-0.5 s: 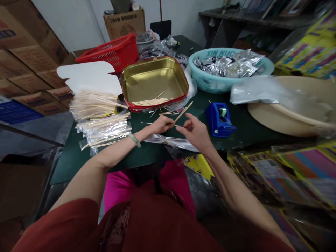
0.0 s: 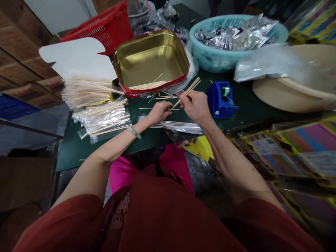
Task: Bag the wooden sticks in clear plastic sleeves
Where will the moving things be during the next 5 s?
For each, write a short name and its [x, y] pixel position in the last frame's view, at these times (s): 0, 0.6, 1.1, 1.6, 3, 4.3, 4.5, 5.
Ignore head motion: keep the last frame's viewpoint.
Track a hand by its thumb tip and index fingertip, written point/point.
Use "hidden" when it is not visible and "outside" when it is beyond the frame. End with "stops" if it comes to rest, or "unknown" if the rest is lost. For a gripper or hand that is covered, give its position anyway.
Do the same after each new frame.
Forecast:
bunch of wooden sticks: [185, 94] [212, 105] [206, 107] [214, 107] [264, 105] [157, 144] [157, 142] [159, 146]
bundle of clear plastic sleeves: [171, 125] [160, 125] [160, 125] [159, 125] [159, 125] [154, 131] stops
clear plastic sleeve: hidden hidden hidden hidden [212, 110] [161, 140] [160, 140] [161, 143]
left hand: [169, 112]/[171, 112] [164, 128]/[158, 129] [171, 126]/[179, 125] [171, 123]/[171, 126] [161, 128]/[160, 124] [171, 131]/[175, 120] [171, 133]/[173, 119] [171, 123]/[175, 127]
right hand: [181, 94]/[181, 100] [196, 113]/[193, 117] [198, 113]/[193, 115] [200, 110]/[199, 113] [244, 105]/[247, 106] [171, 121]/[175, 105] [171, 121]/[173, 116] [173, 124]/[171, 123]

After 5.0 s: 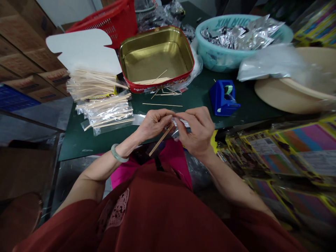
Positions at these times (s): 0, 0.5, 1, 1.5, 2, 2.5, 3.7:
bunch of wooden sticks: [162, 139] [157, 138] [160, 125] [166, 134] [167, 147] [165, 146] [164, 141]
clear plastic sleeve: [164, 136] [161, 136] [160, 124] [169, 129] [168, 141] [166, 141] [164, 137]
left hand: [175, 117]/[178, 121] [175, 123]/[178, 129] [164, 95]/[165, 100] [180, 105]/[179, 113] [175, 118]/[177, 116] [170, 122]/[174, 122] [156, 103]/[159, 112]
right hand: [177, 117]/[175, 116] [189, 114]/[185, 119] [205, 158]/[204, 161] [175, 123]/[176, 118] [182, 121]/[175, 121] [183, 124]/[174, 124] [170, 120]/[172, 129]

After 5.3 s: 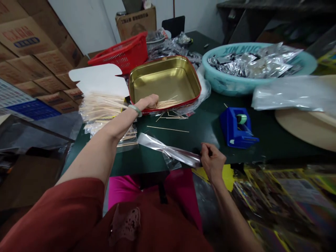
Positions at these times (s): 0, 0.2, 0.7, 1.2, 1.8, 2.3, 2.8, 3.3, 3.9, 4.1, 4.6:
bunch of wooden sticks: hidden hidden [153, 68] [188, 125] [243, 142] [218, 140] [202, 131] [199, 130] [214, 131] [211, 132] [195, 140]
bundle of clear plastic sleeves: [169, 150] [169, 150] [169, 150] [169, 150] [164, 146] [155, 154] [155, 151] [154, 149] [153, 151] [153, 150] [156, 151]
left hand: [157, 108]/[156, 106] [155, 108]/[155, 106] [163, 94]/[161, 93] [173, 138]/[169, 143] [163, 145]/[161, 146] [152, 150]/[159, 148] [165, 149]/[164, 151] [170, 146]/[177, 142] [166, 144]/[166, 147] [166, 147]/[167, 148] [170, 148]/[170, 149]
right hand: [203, 145]/[199, 145] [202, 145]/[198, 145] [202, 144]/[199, 142] [182, 124]/[180, 125] [236, 138]/[228, 140] [215, 136]/[207, 138] [193, 133]/[191, 137] [192, 131]/[189, 132] [198, 130]/[195, 135] [193, 131]/[191, 136] [182, 141]/[180, 143]

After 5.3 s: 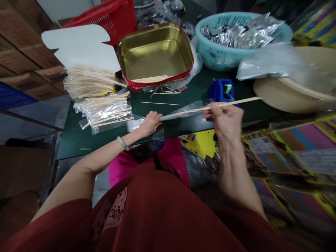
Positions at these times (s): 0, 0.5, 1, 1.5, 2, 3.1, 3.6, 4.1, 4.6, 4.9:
bunch of wooden sticks: [216, 106] [218, 111] [173, 128] [157, 140] [156, 140] [154, 138] [161, 146] [159, 149] stops
clear plastic sleeve: [186, 111] [185, 122] [159, 141] [159, 139] [158, 138] [156, 134] [161, 141] [159, 144] stops
left hand: [160, 122]/[161, 118] [168, 115]/[168, 106] [178, 134]/[176, 135] [180, 123]/[177, 128] [175, 123]/[184, 120] [164, 110]/[164, 116] [172, 117]/[172, 122] [165, 125]/[167, 126] [162, 126]/[166, 128] [161, 127]/[166, 128]
right hand: [209, 103]/[209, 106] [206, 112]/[203, 115] [194, 107]/[188, 101] [180, 118]/[178, 120] [179, 119]/[177, 116] [198, 152]/[204, 156] [171, 122]/[170, 120] [173, 124]/[171, 123] [175, 126]/[170, 128] [176, 129]/[170, 129]

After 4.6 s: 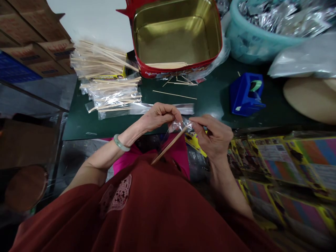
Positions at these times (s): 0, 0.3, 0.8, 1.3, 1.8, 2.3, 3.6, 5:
bunch of wooden sticks: [170, 145] [171, 144] [167, 138] [173, 125] [166, 129] [171, 135] [167, 152] hidden
clear plastic sleeve: [171, 139] [171, 139] [167, 134] [173, 121] [167, 128] [171, 132] [167, 150] hidden
left hand: [176, 119]/[181, 122] [175, 120]/[181, 122] [177, 113]/[173, 111] [176, 104]/[175, 100] [176, 112]/[180, 114] [176, 97]/[174, 90] [184, 133]/[170, 134] [155, 69]/[156, 70]
right hand: [192, 121]/[185, 122] [192, 125]/[185, 124] [220, 129]/[215, 127] [181, 165]/[179, 152] [182, 111]/[181, 104] [187, 113]/[190, 121] [171, 121]/[178, 129] [212, 113]/[208, 110]

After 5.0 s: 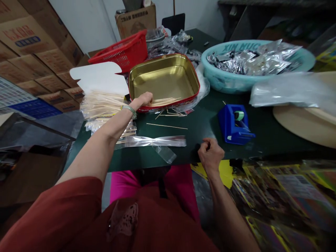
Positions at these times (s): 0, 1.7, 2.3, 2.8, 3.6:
bunch of wooden sticks: hidden [214, 125] [221, 124] [203, 126] [211, 131]
left hand: [149, 105]/[150, 106] [168, 142]/[169, 145] [171, 143]/[173, 139] [170, 142]/[177, 140] [172, 139]/[173, 141]
right hand: [205, 143]/[201, 140] [212, 121]/[212, 123] [204, 129]/[203, 134] [190, 131]/[189, 135] [192, 131]/[190, 137]

